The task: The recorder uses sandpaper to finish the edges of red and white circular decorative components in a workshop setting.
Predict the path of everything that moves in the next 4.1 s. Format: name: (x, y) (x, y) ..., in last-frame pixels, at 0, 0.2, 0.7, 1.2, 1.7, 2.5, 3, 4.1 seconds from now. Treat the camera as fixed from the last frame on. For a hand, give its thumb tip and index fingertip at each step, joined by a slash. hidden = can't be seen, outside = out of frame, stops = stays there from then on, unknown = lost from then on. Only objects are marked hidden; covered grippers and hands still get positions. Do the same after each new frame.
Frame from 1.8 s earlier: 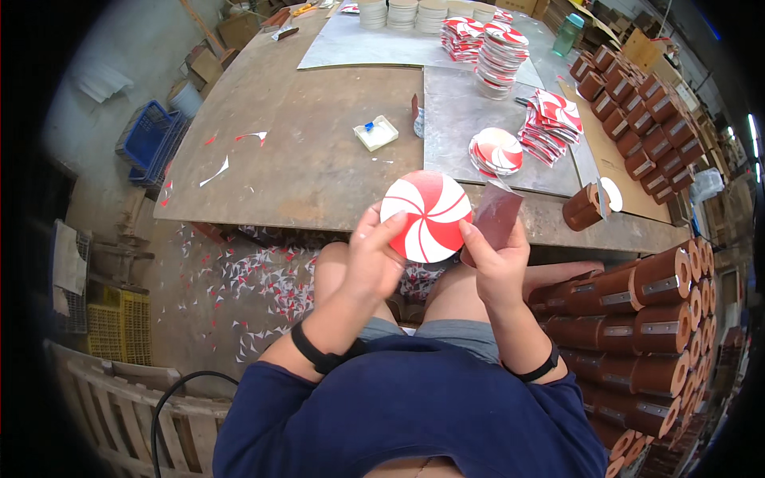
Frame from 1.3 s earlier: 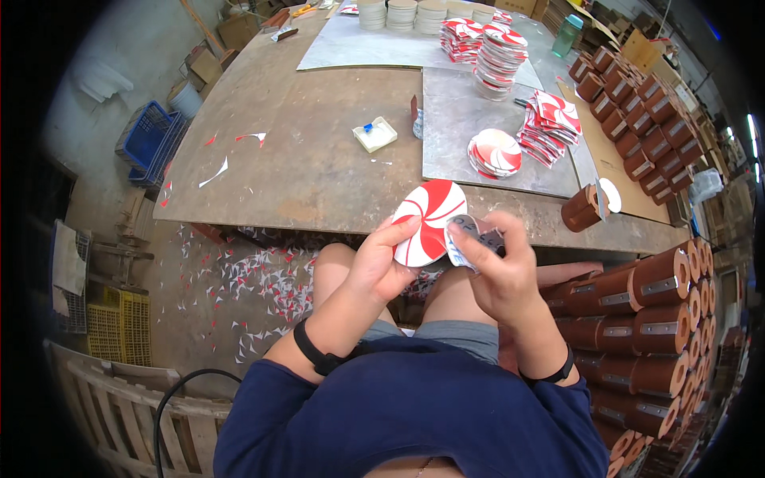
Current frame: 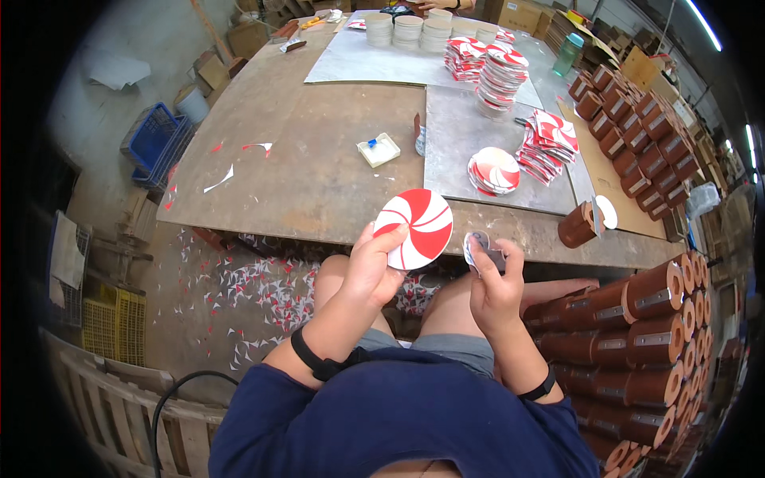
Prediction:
red and white swirl disc: (412, 228) (416, 232) (413, 239) (411, 228) (416, 224) (418, 229) (410, 225) (409, 210)
folded sandpaper piece: (483, 252) (466, 257) (500, 241) (469, 231) (485, 246) (462, 260) (480, 243) (422, 276)
left hand: (401, 227)/(401, 212) (408, 228)/(404, 212) (407, 234)/(407, 205) (412, 230)/(414, 212) (414, 224)/(423, 208) (415, 237)/(420, 215) (408, 229)/(420, 213) (408, 213)/(414, 202)
right hand: (480, 270)/(470, 243) (467, 269)/(456, 251) (480, 260)/(485, 235) (453, 240)/(459, 224) (476, 266)/(470, 238) (470, 269)/(456, 255) (477, 259)/(470, 240) (432, 290)/(415, 272)

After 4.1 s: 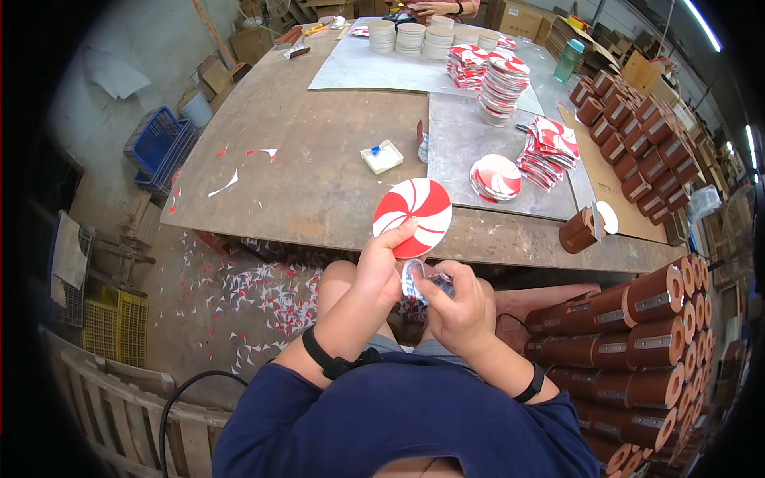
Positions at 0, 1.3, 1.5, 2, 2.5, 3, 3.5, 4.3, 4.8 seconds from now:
red and white swirl disc: (412, 217) (422, 227) (420, 228) (423, 233) (417, 228) (414, 246) (421, 253) (451, 259) (449, 255)
folded sandpaper piece: (424, 282) (460, 259) (498, 241) (477, 257) (452, 271) (501, 264) (527, 256) (497, 235) (494, 235)
left hand: (411, 220)/(417, 209) (418, 230)/(430, 213) (417, 228)/(428, 213) (417, 236)/(426, 216) (414, 229)/(426, 215) (403, 254)/(422, 219) (416, 266)/(417, 231) (444, 270)/(449, 255) (441, 264)/(442, 255)
right hand: (434, 296)/(418, 279) (466, 270)/(449, 249) (491, 259)/(482, 235) (478, 270)/(465, 248) (462, 284)/(447, 267) (488, 275)/(487, 258) (491, 273)/(517, 239) (471, 257)/(493, 224) (468, 254)/(490, 221)

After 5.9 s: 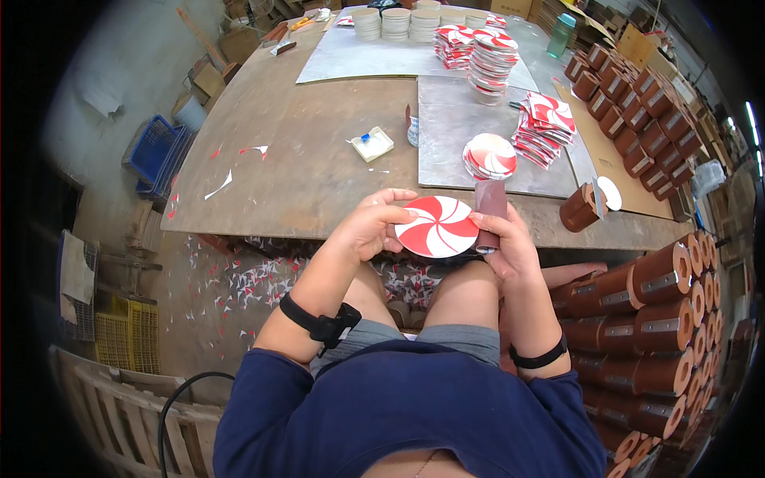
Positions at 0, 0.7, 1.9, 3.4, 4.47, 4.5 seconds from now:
red and white swirl disc: (438, 226) (447, 194) (500, 142) (513, 133) (517, 103) (522, 100)
folded sandpaper piece: (490, 212) (543, 196) (548, 188) (543, 179) (522, 207) (525, 209)
left hand: (410, 218)/(416, 201) (423, 207)/(439, 196) (477, 156)/(478, 135) (499, 146)/(483, 124) (509, 131)/(468, 86) (508, 129)/(465, 77)
right hand: (475, 215)/(479, 195) (530, 194)/(536, 180) (531, 205)/(542, 174) (525, 199)/(535, 166) (505, 223)/(513, 198) (509, 222)/(518, 198)

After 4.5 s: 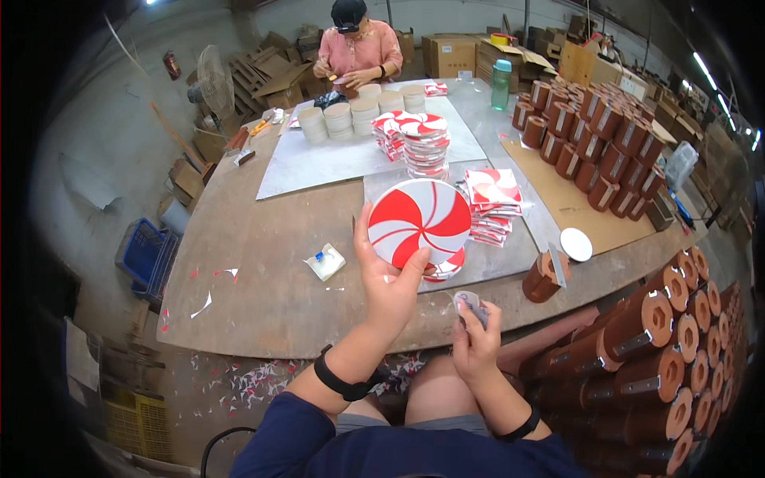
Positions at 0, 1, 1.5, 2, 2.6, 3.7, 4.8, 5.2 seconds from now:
red and white swirl disc: (420, 225) (418, 114) (421, 124) stops
red and white swirl disc: (449, 263) (449, 263) (449, 263) (440, 242) (409, 357) (365, 389) (357, 385) (355, 381)
folded sandpaper piece: (470, 310) (485, 294) (488, 290) (490, 285) (480, 344) (417, 411) (398, 420) (384, 435)
left hand: (423, 248)/(369, 206) (409, 123)/(393, 114) (453, 227)/(435, 192) (452, 272)/(436, 209) (419, 404)/(377, 322) (353, 396)/(359, 372) (345, 391)/(342, 367) (344, 388)/(341, 366)
right hand: (457, 325)/(459, 303) (477, 302)/(482, 287) (480, 299)/(484, 286) (481, 293)/(484, 284) (454, 360)/(470, 325) (422, 421)/(402, 414) (403, 429)/(385, 424) (396, 439)/(374, 435)

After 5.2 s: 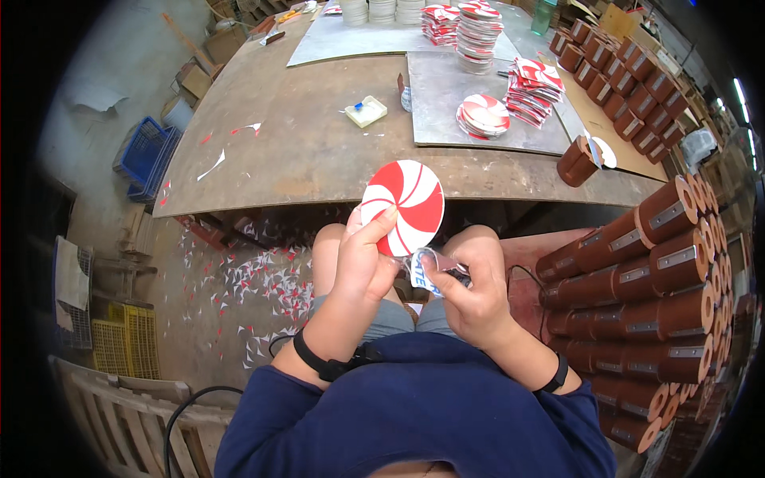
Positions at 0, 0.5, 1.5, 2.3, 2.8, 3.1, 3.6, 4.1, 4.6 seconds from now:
red and white swirl disc: (402, 208) (404, 210) (409, 221) (411, 217) (416, 223) (408, 220) (413, 222) (412, 219) (406, 213)
folded sandpaper piece: (435, 271) (466, 236) (480, 229) (505, 223) (507, 232) (495, 228) (490, 223) (474, 236) (487, 232)
left hand: (394, 208)/(389, 188) (396, 209)/(403, 188) (398, 219)/(396, 190) (403, 219)/(385, 184) (407, 222)/(398, 192) (398, 218)/(393, 192) (404, 219)/(396, 194) (403, 218)/(409, 196) (395, 210)/(386, 189)
right hand: (445, 283)/(428, 266) (467, 256)/(457, 232) (482, 249)/(470, 227) (479, 239)/(494, 209) (482, 242)/(493, 210) (488, 250)/(479, 224) (480, 244)/(477, 220) (473, 252)/(461, 229) (484, 247)/(472, 225)

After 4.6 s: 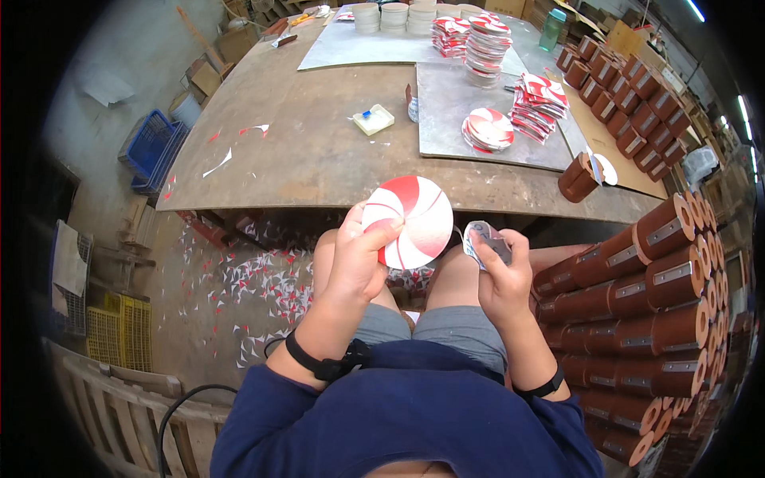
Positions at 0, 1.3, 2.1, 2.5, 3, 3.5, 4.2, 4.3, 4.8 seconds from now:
red and white swirl disc: (408, 222) (414, 232) (414, 235) (418, 241) (411, 249) (420, 256) (393, 197) (396, 201) (381, 211)
folded sandpaper piece: (485, 244) (480, 240) (490, 246) (469, 266) (493, 247) (510, 234) (454, 228) (454, 236) (477, 233)
left hand: (397, 219)/(389, 198) (410, 231)/(413, 207) (410, 237)/(403, 203) (411, 243)/(405, 206) (405, 250)/(404, 206) (414, 264)/(417, 211) (394, 208)/(404, 200) (395, 219)/(406, 205) (372, 216)/(386, 200)
right hand: (482, 259)/(471, 237) (485, 259)/(471, 237) (482, 263)/(473, 243) (478, 269)/(461, 259) (489, 264)/(481, 243) (484, 264)/(502, 222) (435, 252)/(450, 218) (442, 254)/(457, 226) (465, 254)/(477, 226)

